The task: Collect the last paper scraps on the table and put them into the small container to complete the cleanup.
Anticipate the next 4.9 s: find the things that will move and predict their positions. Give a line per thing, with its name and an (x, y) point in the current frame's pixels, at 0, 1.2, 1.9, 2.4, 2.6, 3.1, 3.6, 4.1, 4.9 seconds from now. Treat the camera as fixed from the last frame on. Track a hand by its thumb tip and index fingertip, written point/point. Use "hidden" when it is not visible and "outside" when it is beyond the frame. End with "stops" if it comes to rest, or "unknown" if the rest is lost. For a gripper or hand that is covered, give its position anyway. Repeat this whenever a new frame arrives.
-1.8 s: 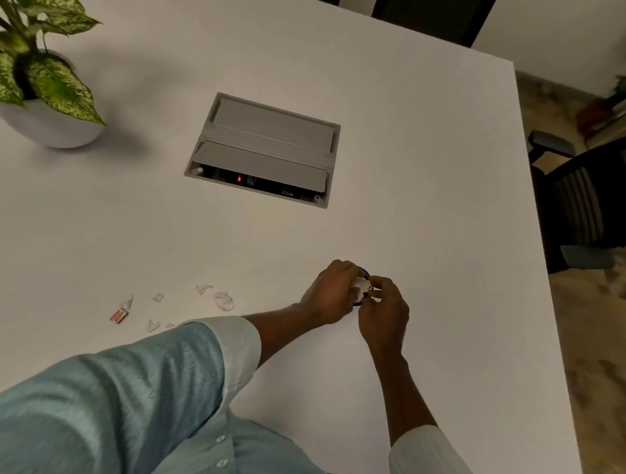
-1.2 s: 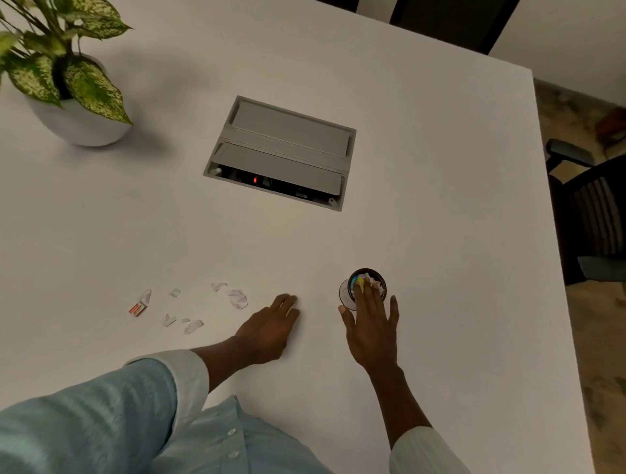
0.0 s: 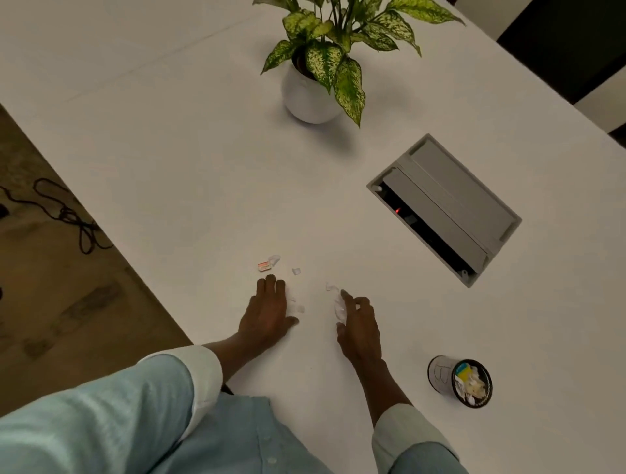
tiny white paper scrap: (291, 301) hidden hidden (325, 310) (325, 310) (325, 310) hidden hidden hidden
left hand: (298, 321)/(282, 291) (336, 315)/(344, 318) (481, 384)/(481, 382) (397, 369)/(413, 338) (342, 376)/(368, 330) (333, 358)/(340, 334) (263, 358)/(269, 302) (259, 353)/(263, 298) (259, 354)/(261, 298)
right hand: (343, 324)/(345, 292) (373, 348)/(370, 342) (496, 407)/(500, 394) (459, 386)/(481, 375) (445, 384)/(467, 375) (433, 371)/(441, 356) (327, 316)/(328, 301) (324, 305)/(318, 299) (333, 311)/(330, 308)

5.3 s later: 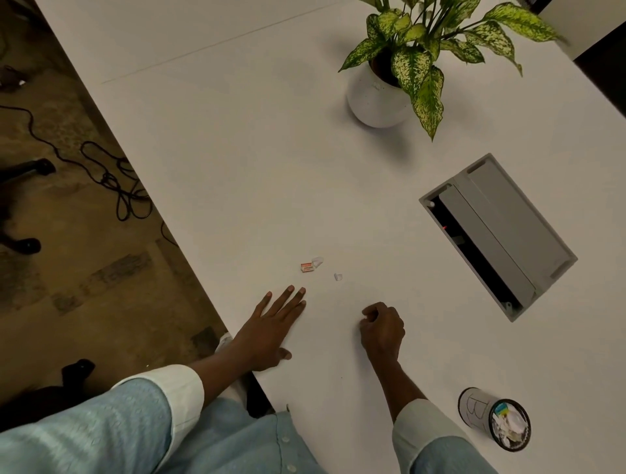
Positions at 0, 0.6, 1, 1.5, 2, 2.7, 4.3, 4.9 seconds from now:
orange and white printed paper scrap: (309, 266) (309, 266) (309, 266) (303, 269) (321, 274) (369, 353) (539, 473) (543, 445)
left hand: (292, 355)/(302, 299) (292, 353)/(302, 299) (290, 356)/(299, 299) (291, 351)/(300, 300) (292, 339)/(304, 301) (377, 335)/(384, 344) (471, 438)/(480, 417) (381, 418)/(418, 372)
right hand: (372, 324)/(367, 315) (338, 275)/(336, 269) (335, 273)/(332, 270) (306, 263)/(314, 256) (320, 275)/(318, 271) (383, 360)/(379, 347) (569, 464)/(553, 436) (576, 447)/(554, 421)

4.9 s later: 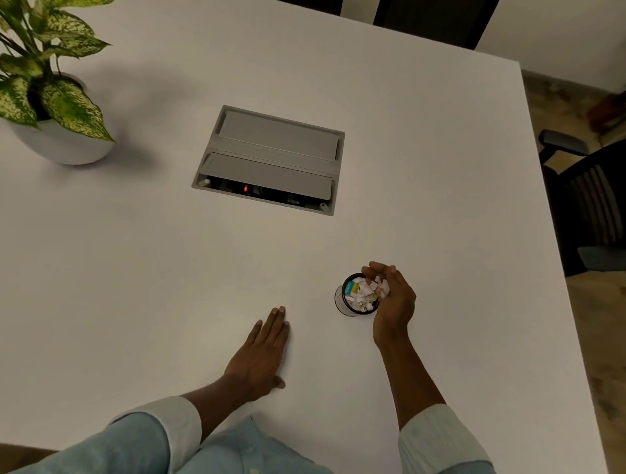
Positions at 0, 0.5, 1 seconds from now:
right hand: (390, 272)/(371, 268) (358, 300)/(363, 281) (347, 304)/(357, 285)

